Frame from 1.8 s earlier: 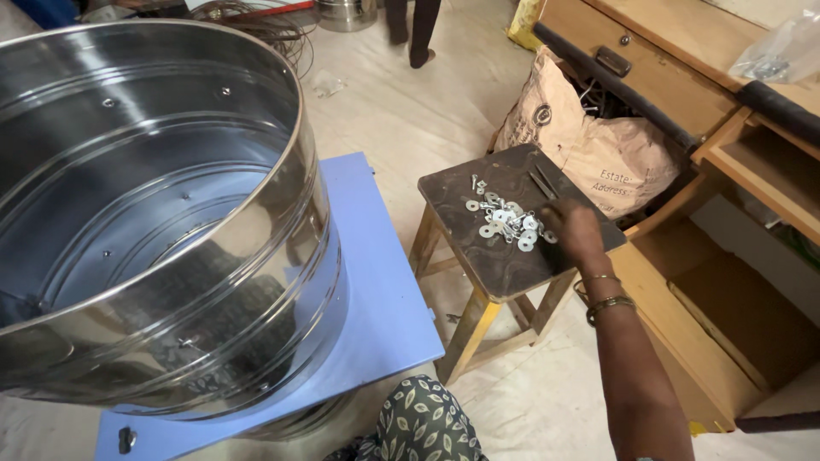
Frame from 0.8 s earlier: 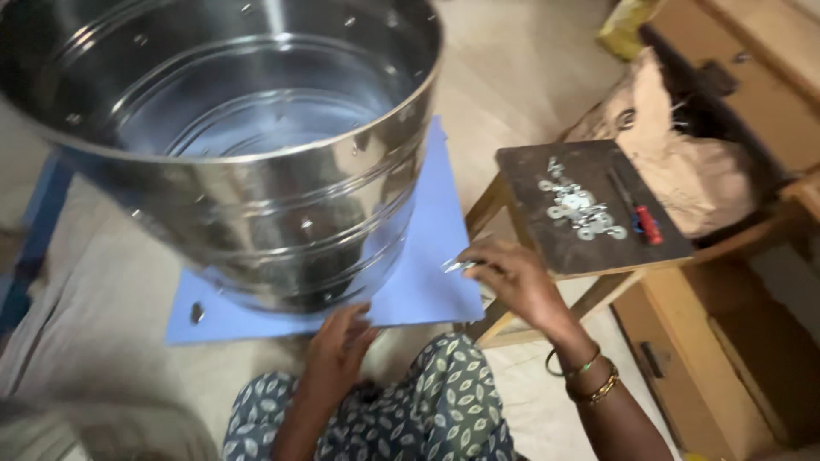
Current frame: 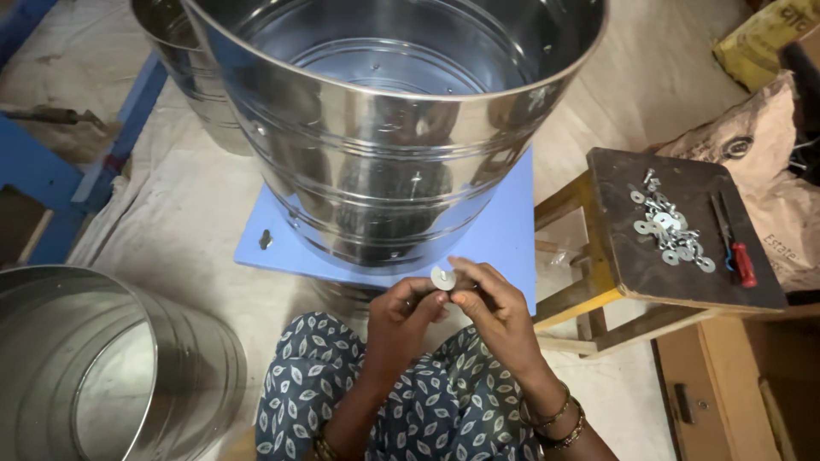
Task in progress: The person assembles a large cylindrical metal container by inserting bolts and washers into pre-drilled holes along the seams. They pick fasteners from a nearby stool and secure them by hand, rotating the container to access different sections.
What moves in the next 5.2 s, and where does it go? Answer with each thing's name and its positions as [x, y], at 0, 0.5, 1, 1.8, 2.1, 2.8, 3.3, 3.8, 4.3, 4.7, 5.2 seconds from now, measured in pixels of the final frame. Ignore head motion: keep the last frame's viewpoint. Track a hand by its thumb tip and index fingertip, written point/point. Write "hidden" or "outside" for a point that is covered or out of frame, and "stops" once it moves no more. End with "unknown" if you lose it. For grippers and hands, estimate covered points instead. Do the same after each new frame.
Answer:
large steel cylinder: [391, 109] [391, 109] [391, 109] [392, 89] [391, 89] [393, 83] [393, 84] [393, 88] [413, 89] [454, 133] [443, 139]
bolt with washer: [443, 277] [440, 282] [441, 214] [428, 182] [428, 178] [424, 178] [429, 183] [614, 145] outside hidden hidden
left hand: [441, 298]/[444, 288] [424, 289]/[422, 283] [396, 90]/[373, 76] [415, 80]/[387, 95] [412, 78]/[383, 94] [413, 82]/[386, 96] [412, 87]/[386, 99] [413, 105]/[385, 112] [412, 270]/[379, 254] [424, 361]/[406, 339] [356, 329]/[276, 288]
right hand: [455, 295]/[449, 269] [442, 287]/[434, 274] [446, 228]/[444, 223] [430, 193]/[435, 195] [427, 189]/[432, 191] [422, 191]/[432, 189] [433, 208]/[437, 208] [605, 154]/[600, 151] outside outside outside

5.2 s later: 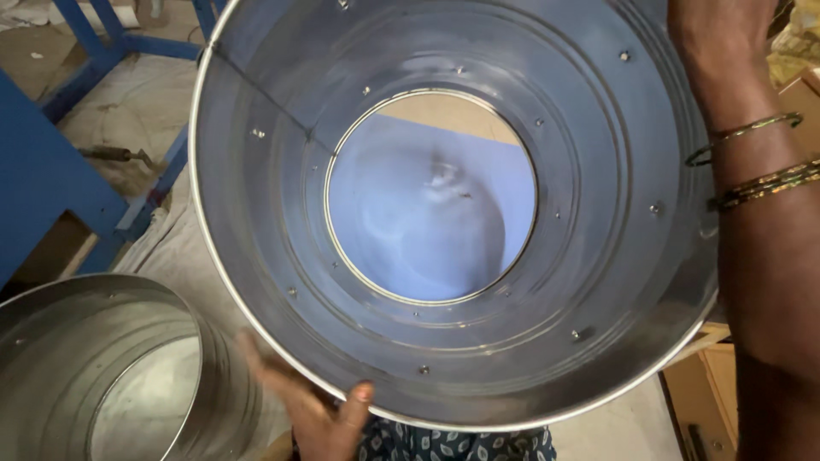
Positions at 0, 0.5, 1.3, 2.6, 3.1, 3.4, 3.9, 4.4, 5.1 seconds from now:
large steel cylinder: [455, 199] [453, 199] [434, 202] [432, 217] [413, 221] [414, 220] [418, 220] [440, 214] [476, 211]
bolt with washer: hidden hidden [656, 192] [631, 268] [523, 196] [530, 200] [523, 189] [511, 184] [500, 199]
left hand: [358, 381]/[289, 335] [389, 406]/[392, 393] [400, 342]/[401, 339] [356, 307]/[325, 247] [457, 309]/[465, 274] [476, 327]/[486, 285] [470, 326]/[481, 288] [468, 294]/[462, 270] [492, 209]/[516, 177]

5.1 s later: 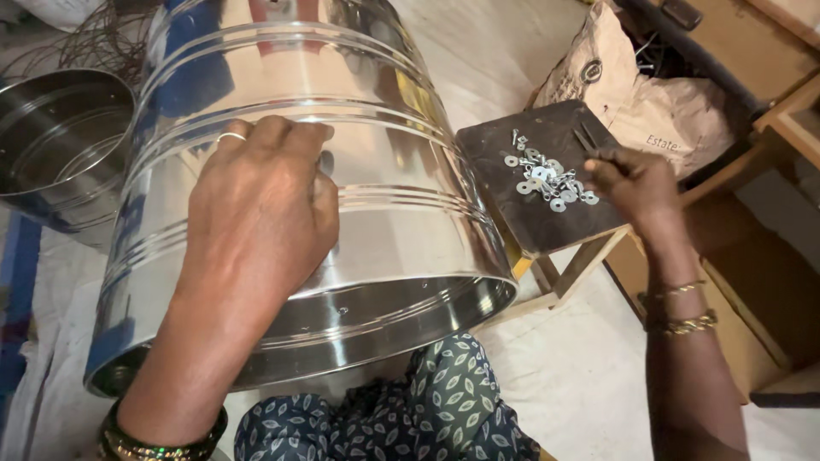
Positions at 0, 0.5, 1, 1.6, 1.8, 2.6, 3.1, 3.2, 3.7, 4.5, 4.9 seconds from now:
large steel cylinder: [295, 186] [304, 177] [292, 187] [276, 198] [271, 200] [274, 198] [293, 188] [286, 190] [251, 203] [246, 214] [243, 215]
bolt with washer: [323, 163] [253, 183] [185, 204] [154, 221] [145, 226] [153, 225] [195, 200] [194, 199] [239, 167] [232, 161] [227, 162]
left hand: [308, 176]/[316, 134] [297, 174]/[299, 150] [177, 199]/[196, 178] [154, 227]/[176, 214] [145, 230]/[170, 217] [149, 234]/[172, 225] [184, 193]/[181, 179] [178, 193]/[176, 179] [205, 160]/[210, 140] [208, 175]/[199, 150] [202, 175]/[195, 153]
right hand: [589, 164]/[586, 156] [585, 205]/[588, 198] [584, 202]/[588, 195] [559, 210]/[555, 200] [591, 201]/[592, 192] [617, 200]/[616, 193] [589, 213]/[591, 211] [595, 201]/[600, 198] [423, 416]/[425, 409] [350, 197]/[334, 192] [342, 183]/[314, 175]

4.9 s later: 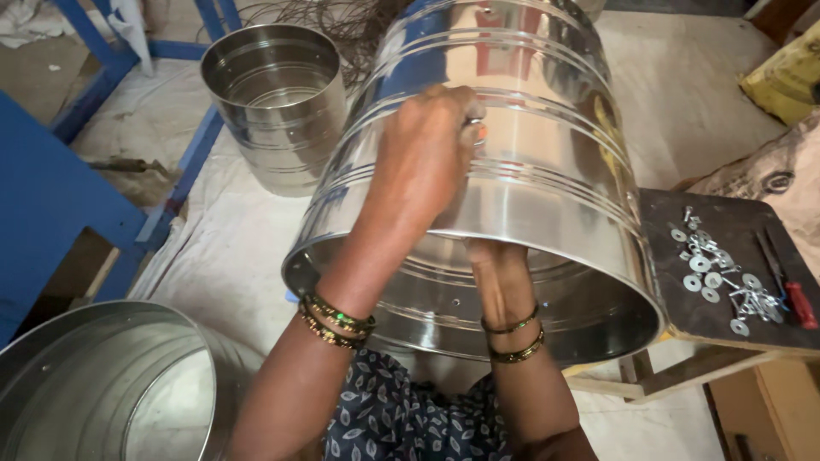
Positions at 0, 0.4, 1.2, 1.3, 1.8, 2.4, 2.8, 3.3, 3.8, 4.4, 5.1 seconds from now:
right hand: [522, 183]/[499, 168] [522, 180]/[499, 160] [503, 168]/[481, 148] [499, 167]/[476, 149] [497, 171]/[474, 161] [492, 173]/[470, 164] [486, 181]/[463, 169] [488, 174]/[461, 156] [460, 168]/[452, 142] [463, 173]/[452, 145] [500, 168]/[478, 153]

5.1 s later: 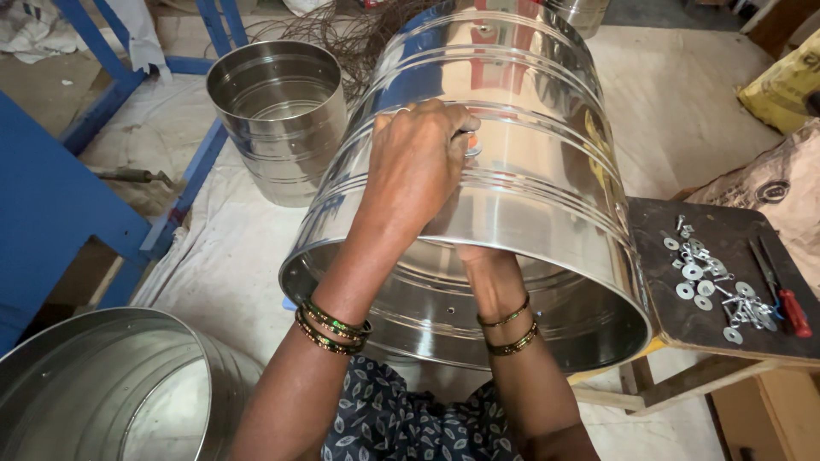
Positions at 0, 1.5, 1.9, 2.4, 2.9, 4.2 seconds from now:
large steel cylinder: [470, 186] [474, 183] [480, 182] [449, 181] [481, 176] [493, 186]
bolt with washer: [471, 146] [496, 158] stops
left hand: [456, 143]/[470, 122] [478, 123]/[471, 110] [451, 124]/[437, 101] [429, 161]/[402, 107] [518, 210]/[544, 174] [516, 323]/[472, 181]
right hand: [497, 174]/[476, 159] [482, 193]/[466, 193] [612, 368]/[582, 354] outside [790, 330]/[784, 331] outside

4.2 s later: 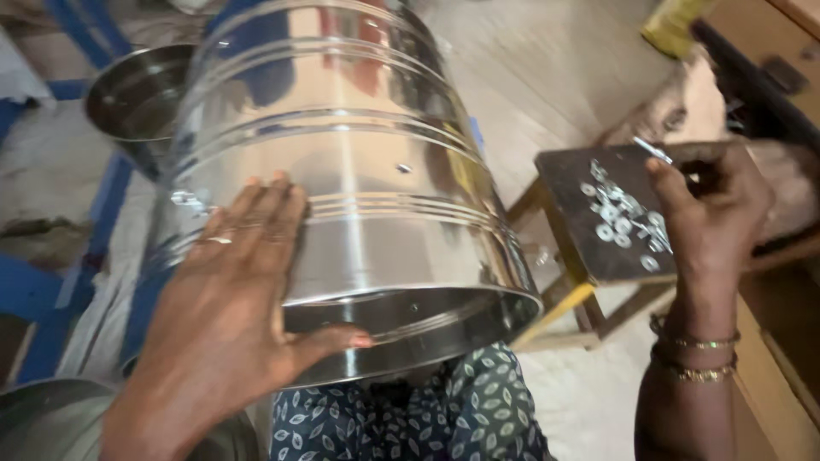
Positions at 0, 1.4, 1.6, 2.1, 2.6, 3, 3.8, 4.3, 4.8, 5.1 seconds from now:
large steel cylinder: [333, 192] [332, 198] [328, 197] [317, 196] [289, 226] [289, 226] [289, 226] [289, 226] [290, 220] [295, 216]
steel bolt: [653, 151] hidden hidden [607, 234] [318, 236] [334, 199] [261, 250] [240, 233] [397, 146] [367, 155]
flat steel washer: [650, 264] [642, 265] [644, 280] [599, 243] [329, 234] [316, 234] [294, 223] [284, 222] [405, 149] [377, 159]
left hand: [358, 340]/[285, 198] [303, 356]/[228, 235] unknown
right hand: [660, 166]/[680, 167] [641, 289]/[644, 267] [644, 288]/[647, 280] [625, 235]/[613, 232] [338, 237]/[320, 228] [352, 200]/[337, 183] [282, 261]/[274, 237] [238, 255]/[216, 226] [403, 146]/[388, 127] [378, 151]/[365, 145]

